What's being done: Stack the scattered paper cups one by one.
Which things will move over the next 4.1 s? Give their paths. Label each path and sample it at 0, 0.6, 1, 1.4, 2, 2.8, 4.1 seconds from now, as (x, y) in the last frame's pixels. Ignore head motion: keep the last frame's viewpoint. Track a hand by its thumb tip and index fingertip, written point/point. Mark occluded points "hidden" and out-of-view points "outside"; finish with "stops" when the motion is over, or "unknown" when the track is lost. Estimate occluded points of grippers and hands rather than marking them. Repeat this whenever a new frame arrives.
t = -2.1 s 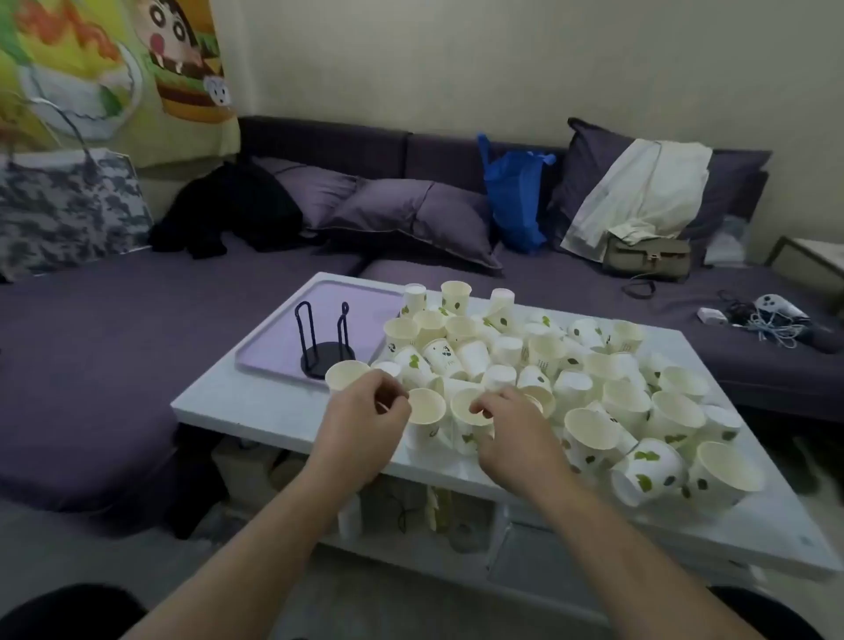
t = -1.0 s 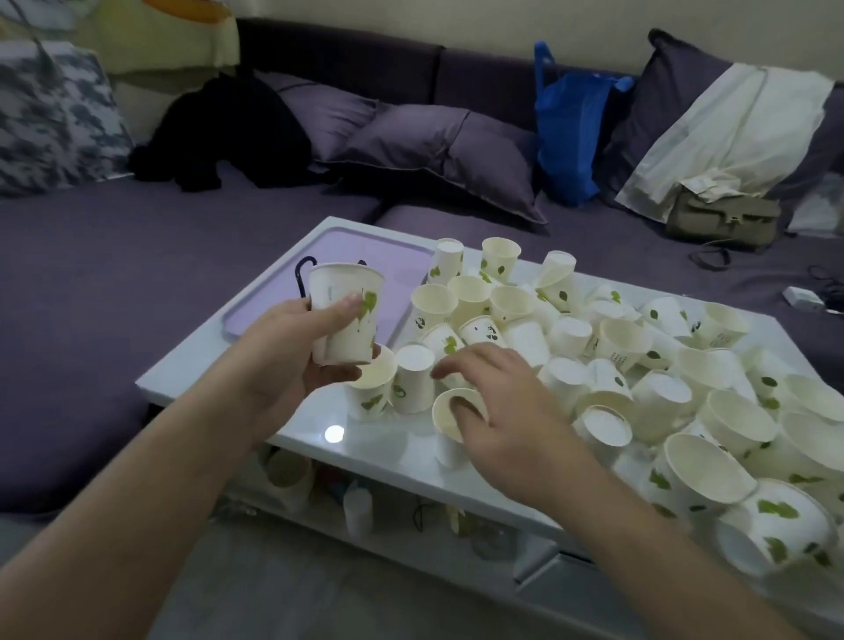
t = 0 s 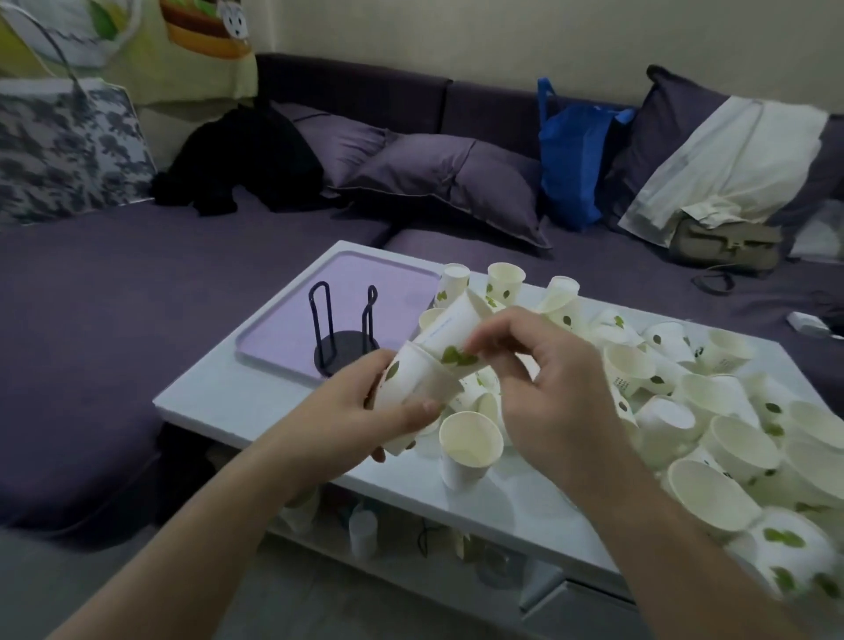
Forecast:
white paper cup with green leaves: (411, 393) (409, 386) (390, 406) (392, 424) (411, 421) stops
white paper cup: (470, 449) (470, 449) (470, 449) (467, 450) (475, 380) hidden hidden
white paper cup: (529, 435) (529, 435) (529, 435) (529, 435) (529, 435) (501, 430) hidden
left hand: (437, 408)/(424, 379) (437, 397)/(425, 372) (419, 415)/(398, 368) (423, 425)/(398, 384) (436, 454)/(433, 407) (452, 426)/(430, 387) (454, 438)/(439, 399)
right hand: (495, 356)/(470, 355) (472, 422)/(427, 326) (552, 406)/(507, 358) (457, 496)/(461, 450) (506, 370)/(496, 340) (510, 451)/(497, 384) (434, 430)/(426, 363)

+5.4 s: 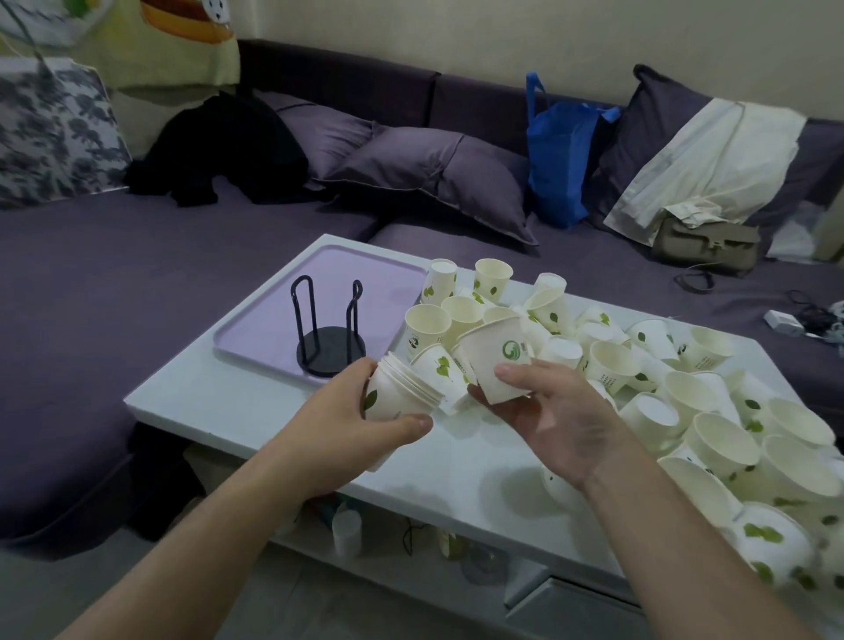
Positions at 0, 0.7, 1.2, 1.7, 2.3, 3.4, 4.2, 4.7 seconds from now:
white paper cup with green leaves: (390, 408) (423, 415) (396, 403) (373, 386) (376, 394) (407, 408) (479, 449) (480, 459)
white paper cup with green logo: (496, 359) (460, 371) hidden hidden hidden hidden hidden hidden
white paper cup with green leaves: (442, 373) (442, 373) (442, 373) (423, 382) (472, 351) hidden hidden hidden
left hand: (431, 423)/(407, 382) (463, 435)/(438, 382) (433, 418)/(407, 381) (410, 399)/(385, 367) (413, 402)/(386, 374) (447, 426)/(421, 380) (532, 427)/(502, 390) (540, 436)/(507, 393)
right hand: (494, 374)/(475, 361) (461, 384)/(462, 343) (456, 362)/(448, 333) (405, 404)/(419, 337) (456, 358)/(489, 326) (454, 368)/(434, 350) (583, 478)/(595, 449) (642, 375)/(602, 359)

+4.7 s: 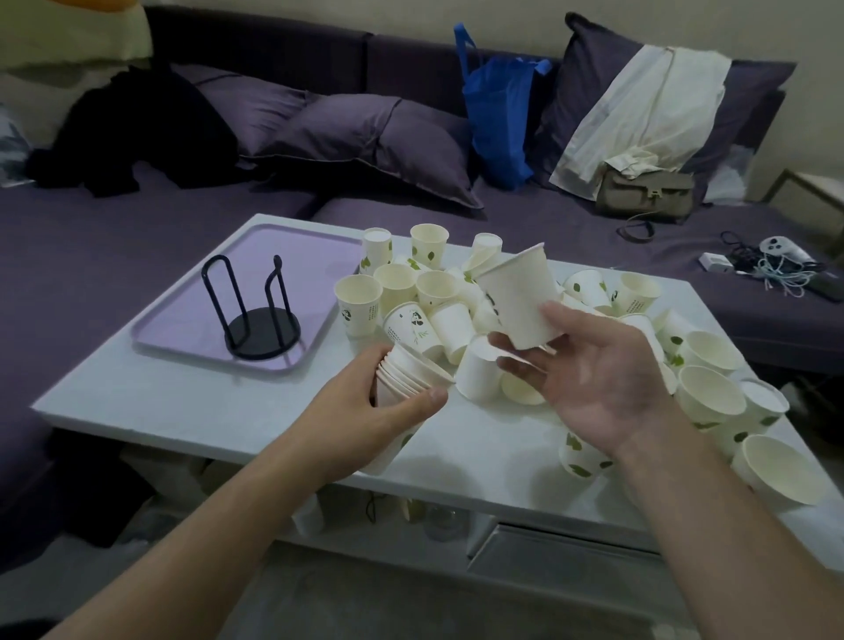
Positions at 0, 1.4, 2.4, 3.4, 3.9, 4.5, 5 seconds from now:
white paper cup with green leaves: (394, 420) (371, 409) (298, 385) (294, 387) (288, 387) (308, 391) (316, 397)
white paper cup with panda print: (414, 331) (414, 331) (378, 345) hidden hidden hidden hidden
white paper cup with dark print: (357, 305) (357, 305) (357, 305) (357, 305) (377, 386) (393, 306) hidden
left hand: (447, 390)/(422, 352) (420, 379)/(401, 349) (345, 354)/(323, 333) (344, 356)/(322, 335) (337, 353)/(315, 323) (356, 359)/(339, 332) (362, 362)/(352, 337)
right hand: (538, 318)/(511, 309) (422, 366)/(399, 329) (363, 359)/(374, 305) (349, 315)/(324, 307) (392, 400)/(346, 353) (388, 298)/(404, 276) (331, 354)/(344, 328)

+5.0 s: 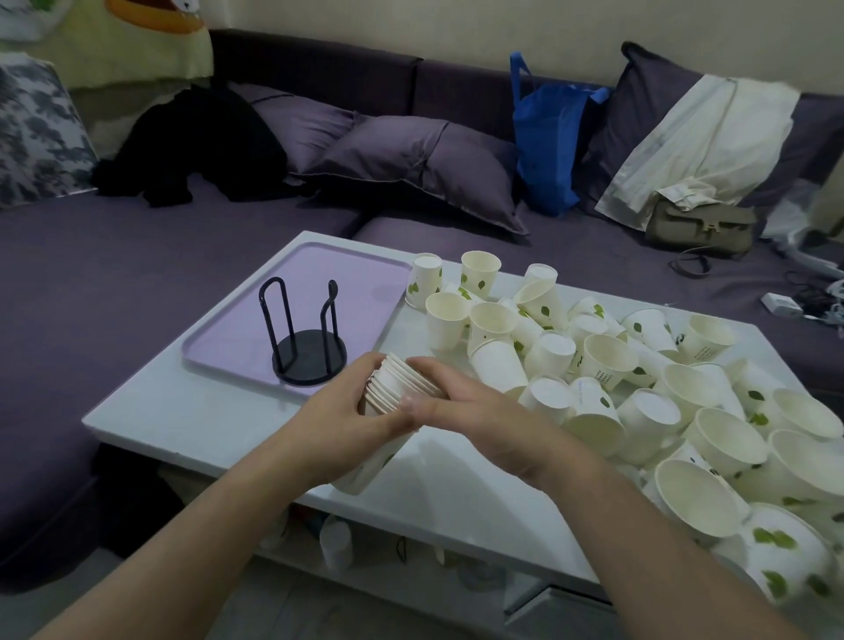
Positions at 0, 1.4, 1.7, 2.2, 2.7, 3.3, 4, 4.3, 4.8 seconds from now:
white paper cup with green leaves: (373, 439) (365, 431) (371, 435) (376, 436) (383, 425) (388, 412) (385, 424) (386, 426) (380, 402)
white paper cup: (498, 367) (457, 391) (464, 355) (423, 365) hidden hidden hidden hidden hidden
white paper cup with dark print: (491, 325) (491, 325) (491, 325) (491, 325) (488, 330) (484, 336) (437, 351) (420, 363) hidden
left hand: (425, 405)/(412, 375) (423, 399)/(397, 363) (425, 407)/(405, 370) (431, 403)/(408, 372) (436, 393)/(412, 364) (439, 377)/(415, 346) (438, 407)/(417, 362) (440, 403)/(416, 366) (425, 368)/(400, 345)
right hand: (399, 399)/(403, 364) (444, 393)/(461, 356) (448, 335)/(464, 317) (420, 354)/(414, 349) (456, 344)/(465, 319) (478, 332)/(499, 308) (441, 338)/(435, 320) (426, 354)/(412, 344) (444, 316)/(470, 292)

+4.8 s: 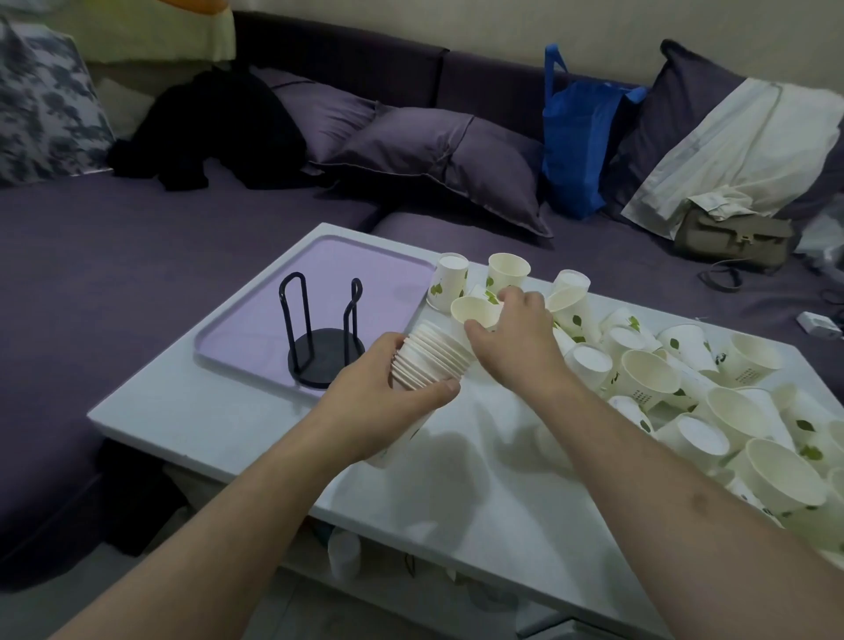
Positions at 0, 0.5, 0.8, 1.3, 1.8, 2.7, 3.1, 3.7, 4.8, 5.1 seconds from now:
white paper cup with green leaves: (404, 414) (396, 409) (406, 420) (420, 436) (434, 439) (444, 452) (446, 455) stops
white paper cup: (475, 321) (479, 319) (507, 325) hidden hidden hidden hidden hidden hidden hidden
white paper cup: (606, 443) (606, 443) (606, 443) (595, 443) (589, 444) (627, 387) (577, 394) hidden hidden hidden
white paper cup with printed markings: (667, 455) (667, 455) (667, 455) (667, 455) (667, 455) (667, 455) (650, 450) (634, 445) (585, 420) (564, 426)
left hand: (455, 381)/(427, 353) (448, 376)/(420, 349) (459, 404)/(431, 357) (481, 418)/(447, 365) (492, 422)/(464, 373) (499, 447)/(475, 383) (505, 437)/(476, 386) (507, 439)/(480, 389) (517, 482)/(504, 406) (516, 480)/(500, 404)
right hand: (472, 323)/(499, 298) (465, 319)/(496, 289) (529, 307)/(520, 294) (483, 359)/(458, 338) (591, 441)/(554, 405) (541, 353)/(564, 319) (517, 360)/(495, 343) (626, 434)/(594, 391) (553, 372)/(523, 364) (531, 375)/(506, 358)

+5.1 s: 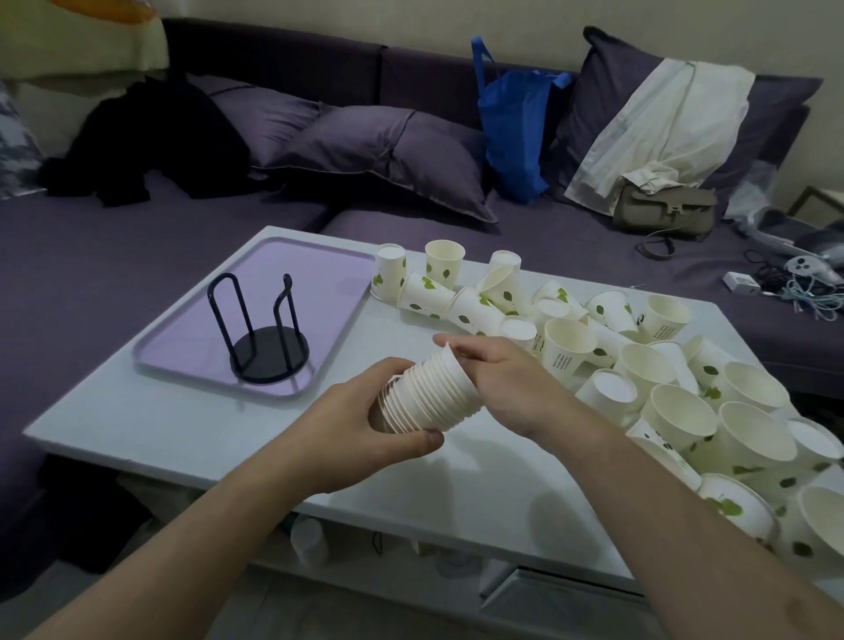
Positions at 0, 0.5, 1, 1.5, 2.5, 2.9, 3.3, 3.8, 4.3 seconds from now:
white paper cup with green leaves: (376, 433) (381, 432) (384, 432) (386, 432) (418, 455) (433, 466) (441, 469) (419, 461) (395, 431)
white paper cup with dark print: (566, 347) (559, 350) (570, 332) (470, 349) hidden hidden hidden hidden hidden
white paper cup with green leaves: (620, 487) (620, 487) (620, 487) (620, 487) (669, 515) (712, 477) (671, 456) hidden hidden
left hand: (437, 442)/(424, 376) (434, 427)/(416, 372) (437, 429)/(420, 372) (439, 426)/(421, 371) (478, 440)/(458, 386) (492, 466)/(476, 399) (507, 485)/(489, 410) (484, 475)/(466, 408) (448, 418)/(431, 372)
right hand: (451, 346)/(430, 334) (574, 362)/(574, 345) (564, 324)/(595, 308) (463, 335)/(451, 330) (605, 509)/(616, 429) (627, 380)/(630, 379) (571, 375)/(558, 376) (496, 370)/(478, 358) (493, 349)/(503, 306)

